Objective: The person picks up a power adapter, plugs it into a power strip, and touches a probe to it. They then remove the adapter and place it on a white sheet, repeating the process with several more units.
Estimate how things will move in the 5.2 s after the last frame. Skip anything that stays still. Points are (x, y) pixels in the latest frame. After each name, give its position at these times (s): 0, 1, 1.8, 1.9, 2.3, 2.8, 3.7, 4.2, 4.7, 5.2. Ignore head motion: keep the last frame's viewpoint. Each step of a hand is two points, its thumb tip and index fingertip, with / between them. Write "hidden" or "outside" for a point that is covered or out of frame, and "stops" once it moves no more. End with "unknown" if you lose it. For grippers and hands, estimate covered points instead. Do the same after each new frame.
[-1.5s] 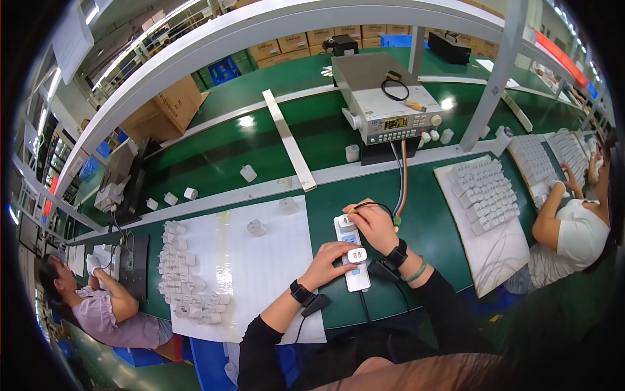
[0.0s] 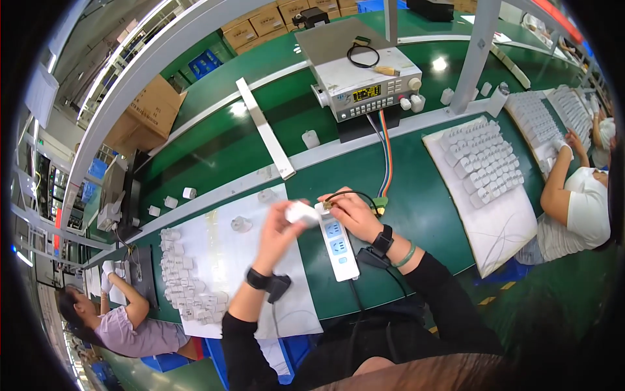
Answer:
test probe with black cable: (329, 203) (335, 187) (344, 242) (345, 244) (346, 247) (346, 242) (341, 241) (342, 243) (354, 216) (332, 203)
white power adapter: (323, 209) (326, 209) (295, 139) (301, 135) (311, 140) stops
white power adapter: (301, 213) (335, 247) (335, 247) (335, 247) (335, 247) (335, 247) (335, 247) (335, 247) (333, 250) (279, 219)
white power adapter: hidden hidden hidden hidden hidden hidden (317, 198) (325, 210) stops
left hand: (303, 225)/(293, 204) (330, 219)/(326, 202) (302, 144)/(296, 125) (304, 139)/(301, 125) (275, 160)/(271, 151) (187, 262)/(179, 260) (320, 211)/(316, 192) (325, 222)/(320, 202) (343, 257)/(343, 236) (312, 228)/(306, 206)
right hand: (332, 210)/(328, 206) (330, 198)/(325, 195) (342, 249)/(336, 240) (345, 251)/(338, 242) (348, 253)/(338, 245) (349, 247)/(339, 239) (345, 248)/(334, 240) (342, 252)/(333, 242) (350, 218)/(345, 217) (331, 206)/(331, 205)

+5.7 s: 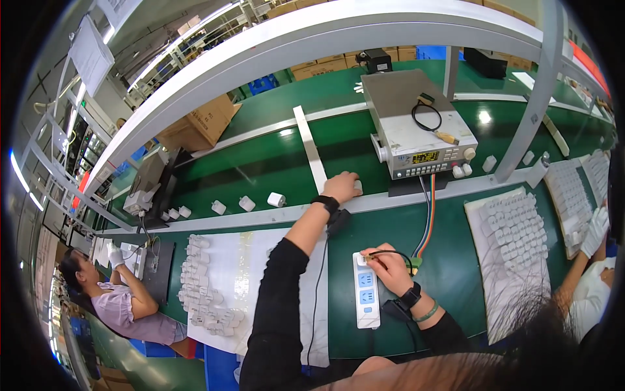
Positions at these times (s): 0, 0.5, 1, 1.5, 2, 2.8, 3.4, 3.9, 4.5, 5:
test probe with black cable: (369, 256) (371, 256) (370, 248) (371, 251) (371, 251) (378, 292) (378, 297) (378, 291) (375, 291) (379, 246)
white power adapter: (356, 186) (383, 195) (383, 195) (383, 195) (383, 195) (383, 195) hidden hidden hidden hidden
white power adapter: (362, 260) (362, 260) (362, 260) (362, 260) (364, 259) (353, 208) (373, 189) stops
white power adapter: (276, 199) (306, 231) (348, 271) (371, 295) stops
white power adapter: (247, 203) (247, 203) (247, 203) (247, 203) (247, 203) (247, 203) (247, 203) (329, 203) (368, 260) (366, 260)
left hand: (356, 191)/(355, 179) (296, 193)/(283, 189) (349, 279)/(349, 257) (370, 305)/(375, 287) (367, 269)/(367, 251) (356, 213)/(354, 189) (327, 174)/(325, 167) (328, 210)/(326, 193) (360, 274)/(360, 251) (371, 301)/(378, 283)
right hand: (371, 262)/(365, 255) (372, 262)/(366, 252) (371, 254)/(369, 249) (372, 258)/(370, 252) (371, 257)/(367, 251) (376, 295)/(372, 288) (375, 303)/(371, 292) (378, 298)/(372, 288) (373, 298)/(368, 289) (380, 253)/(377, 252)

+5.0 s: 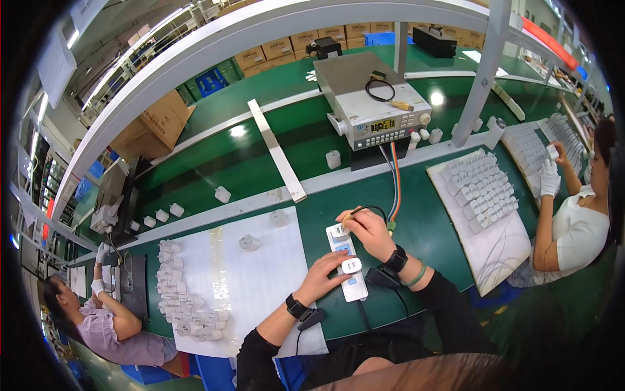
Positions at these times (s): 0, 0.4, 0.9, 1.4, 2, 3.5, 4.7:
test probe with black cable: (347, 218) (343, 226) (345, 229) (337, 231) (336, 227) (360, 260) (351, 278)
white power adapter: (352, 265) (307, 192) (336, 158) (336, 158) (336, 158) (336, 158) hidden
white power adapter: (339, 234) (339, 234) (339, 234) (339, 234) (339, 234) (338, 230) (335, 155)
white power adapter: (223, 195) (223, 195) (223, 195) (244, 176) (353, 262) (347, 266) (347, 266)
left hand: (350, 277)/(353, 258) (309, 205)/(302, 181) (301, 169)/(298, 154) (241, 186)/(237, 177) (344, 275)/(339, 256) (338, 243)/(336, 225) (207, 200)/(202, 201)
right hand: (349, 225)/(346, 224) (344, 231)/(340, 226) (342, 235)/(337, 228) (335, 237)/(332, 237) (337, 233)/(335, 230) (361, 262)/(354, 259) (351, 279)/(343, 271)

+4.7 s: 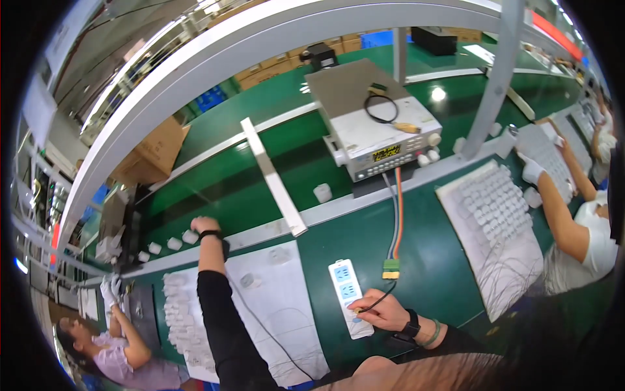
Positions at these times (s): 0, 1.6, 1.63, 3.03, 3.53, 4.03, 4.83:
test probe with black cable: (358, 312) (358, 266) (356, 263) (347, 265) (343, 260) (344, 261) (361, 298)
white power adapter: (352, 311) (356, 308) (357, 307) (339, 207) stops
white power adapter: (342, 272) (342, 272) (342, 272) (342, 272) (342, 272) (342, 272) (314, 238)
white power adapter: (189, 237) (189, 237) (189, 237) (234, 215) (350, 302) (354, 307) (354, 307)
left hand: (213, 223)/(209, 224) (361, 310)/(361, 291) (360, 310)/(360, 290) (232, 220)/(231, 212) (353, 305)/(344, 286) (337, 286)/(335, 264) (330, 249)/(325, 230)
right hand: (359, 313)/(351, 305) (361, 276)/(355, 271) (359, 271)/(353, 267) (349, 272)/(347, 270) (347, 265)/(342, 258) (347, 266)/(344, 259) (362, 301)/(358, 296)

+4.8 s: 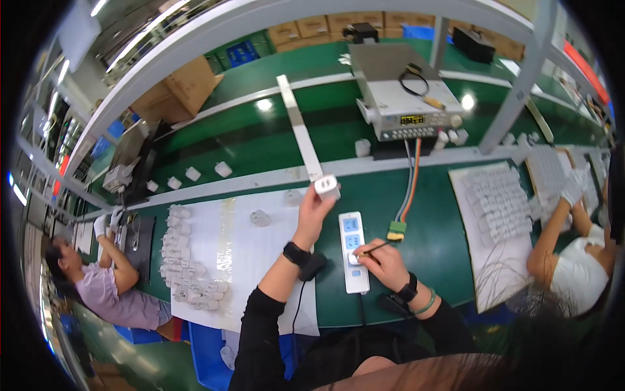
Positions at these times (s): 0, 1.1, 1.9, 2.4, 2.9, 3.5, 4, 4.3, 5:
test probe with black cable: (361, 255) (367, 250) (356, 256) (358, 257) (362, 257) (356, 215) (356, 219) (351, 222) (352, 214)
white power adapter: (327, 187) (352, 147) (352, 147) (352, 147) (352, 147) (352, 147) (352, 147) hidden hidden
white power adapter: (353, 258) (353, 258) (353, 258) (353, 258) (355, 259) (326, 207) (356, 146) stops
white power adapter: (223, 169) (223, 169) (223, 169) (223, 169) (223, 169) (223, 169) (223, 169) (259, 195) (355, 257)
left hand: (340, 202)/(338, 184) (226, 286)/(215, 276) (342, 225)/(346, 209) (345, 227)/(342, 209) (353, 267)/(355, 245) (336, 220)/(333, 196) (327, 154)/(326, 140) (263, 160)/(262, 159) (353, 264)/(350, 246)
right hand: (361, 258)/(359, 253) (366, 255)/(360, 249) (357, 261)/(352, 254) (357, 261)/(353, 253) (361, 259)/(357, 251) (359, 219)/(355, 215) (357, 223)/(351, 216) (355, 227)/(349, 218) (355, 222)/(352, 214)

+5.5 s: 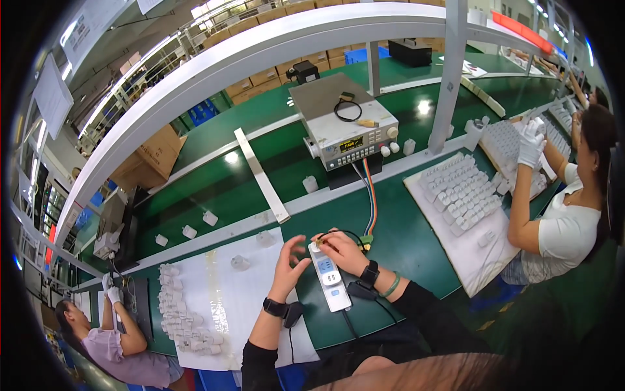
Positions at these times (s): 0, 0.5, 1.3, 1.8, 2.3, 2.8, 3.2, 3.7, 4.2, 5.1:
test probe with black cable: (320, 240) (340, 264) (336, 282) (333, 288) (335, 278) (334, 278) (335, 277) (333, 275) (350, 252) (315, 243)
white power adapter: (315, 248) (319, 243) (288, 190) (303, 179) (303, 179) (303, 179) (303, 179) (303, 179) (303, 179) hidden
white power adapter: (331, 278) (331, 278) (331, 278) (331, 278) (331, 278) (331, 278) (331, 278) (331, 278) (331, 276) (288, 191)
white power adapter: (210, 218) (210, 218) (210, 218) (259, 223) (306, 226) (317, 243) (313, 239) (317, 246) stops
left hand: (310, 262)/(308, 249) (324, 256)/(321, 241) (293, 194)/(293, 182) (222, 217)/(219, 216) (299, 241)/(296, 226) (316, 256)/(314, 239) (315, 253)/(311, 236) (319, 257)/(318, 240) (337, 288)/(336, 270) (290, 197)/(285, 185)
right hand: (322, 247)/(320, 242) (339, 267)/(335, 263) (337, 287)/(331, 280) (333, 293)/(327, 285) (333, 285)/(328, 277) (333, 284)/(328, 276) (333, 283)/(328, 275) (333, 283)/(328, 274) (338, 258)/(335, 254) (315, 249)/(313, 245)

